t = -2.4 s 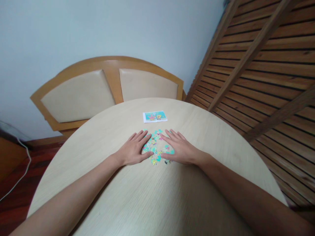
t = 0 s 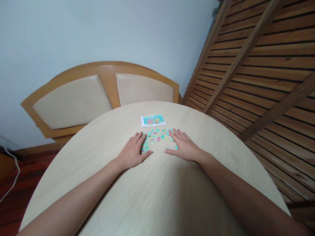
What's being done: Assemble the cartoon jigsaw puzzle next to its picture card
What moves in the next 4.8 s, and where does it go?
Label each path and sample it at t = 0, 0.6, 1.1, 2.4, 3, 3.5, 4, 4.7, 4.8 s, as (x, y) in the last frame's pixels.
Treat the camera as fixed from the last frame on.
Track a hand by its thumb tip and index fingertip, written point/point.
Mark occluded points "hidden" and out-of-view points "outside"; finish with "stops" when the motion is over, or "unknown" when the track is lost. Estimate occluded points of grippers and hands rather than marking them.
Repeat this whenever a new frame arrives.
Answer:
left hand: (152, 152)/(146, 135) (142, 147)/(143, 145) (145, 147)/(145, 148) (151, 160)/(156, 149) (154, 161)/(155, 147) unknown
right hand: (165, 151)/(169, 131) (174, 139)/(166, 128) (170, 146)/(165, 143) (158, 164)/(154, 147) (163, 157)/(161, 140) (166, 141)/(168, 129) (185, 145)/(184, 149) (166, 147)/(164, 137) (167, 145)/(166, 137)

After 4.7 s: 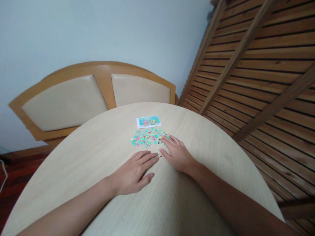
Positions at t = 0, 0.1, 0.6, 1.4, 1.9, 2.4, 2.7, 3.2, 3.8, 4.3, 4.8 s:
right hand: (161, 149)/(160, 139) (162, 147)/(162, 138) (160, 149)/(160, 141) (161, 150)/(154, 144) (163, 154)/(159, 151) (166, 162)/(161, 157) (168, 157)/(162, 162) (165, 157)/(162, 157) (163, 158)/(160, 155) stops

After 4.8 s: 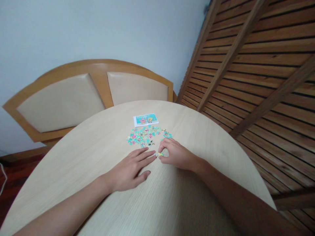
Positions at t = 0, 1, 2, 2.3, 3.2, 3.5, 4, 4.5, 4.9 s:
yellow and red jigsaw piece: (164, 130) (164, 130) hidden hidden (165, 162) (162, 164) (159, 160) stops
right hand: (161, 157)/(159, 153) (158, 157)/(159, 157) (165, 137)/(168, 128) (186, 139)/(182, 142) (166, 163)/(164, 161) (164, 166)/(163, 160) (161, 162)/(161, 158) stops

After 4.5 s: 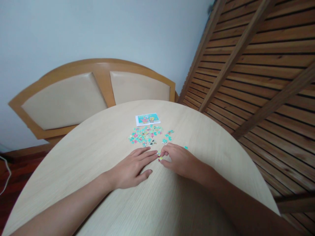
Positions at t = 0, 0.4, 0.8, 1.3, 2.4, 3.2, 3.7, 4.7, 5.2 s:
left hand: (150, 172)/(161, 156) (150, 172)/(160, 157) (150, 173)/(161, 158) (151, 172)/(161, 159) (151, 173)/(161, 159) (150, 172)/(160, 157) (151, 171)/(159, 155) (151, 166)/(155, 152) (151, 166)/(155, 152)
right hand: (162, 160)/(162, 157) (163, 160)/(162, 157) (164, 159)/(161, 158) (188, 146)/(189, 147) (177, 135)/(175, 130) (180, 142)/(176, 138) (177, 140)/(174, 140) (161, 140)/(159, 130) (161, 127)/(158, 119)

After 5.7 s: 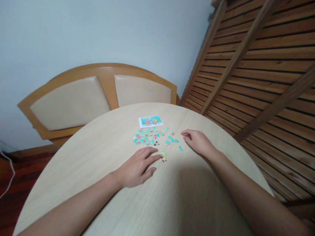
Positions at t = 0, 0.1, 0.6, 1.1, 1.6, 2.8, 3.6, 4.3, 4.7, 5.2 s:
teal jigsaw piece: (181, 149) (181, 149) (178, 154) (175, 157) (173, 158) (168, 160) stops
teal jigsaw piece: (177, 141) (177, 141) (177, 141) (177, 141) (177, 141) (177, 141) (177, 141) (177, 141) (179, 142) (175, 160)
right hand: (185, 137)/(181, 135) (186, 139)/(182, 138) (179, 156)/(171, 152) (175, 159)/(174, 158) (174, 160)/(171, 159) (166, 155)/(166, 157) (172, 160)/(165, 163) (184, 140)/(181, 138) (180, 143)/(177, 142) (178, 159)/(171, 160)

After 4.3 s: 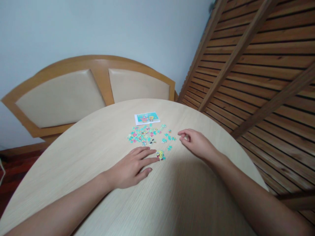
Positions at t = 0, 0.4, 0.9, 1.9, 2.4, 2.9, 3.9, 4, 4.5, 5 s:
teal jigsaw piece: (174, 139) (176, 140) (171, 158) (170, 155) (168, 155) stops
teal jigsaw piece: (169, 148) (169, 148) (169, 148) hidden hidden hidden (171, 149) (171, 149) (173, 152) (170, 157)
right hand: (181, 138)/(178, 135) (177, 140)/(174, 139) (175, 157)/(167, 158) (175, 157)/(167, 150) (171, 156)/(168, 154) (169, 157)/(165, 153) (172, 151)/(170, 147) (172, 151)/(170, 148) (175, 154)/(173, 151) (172, 158)/(168, 156)

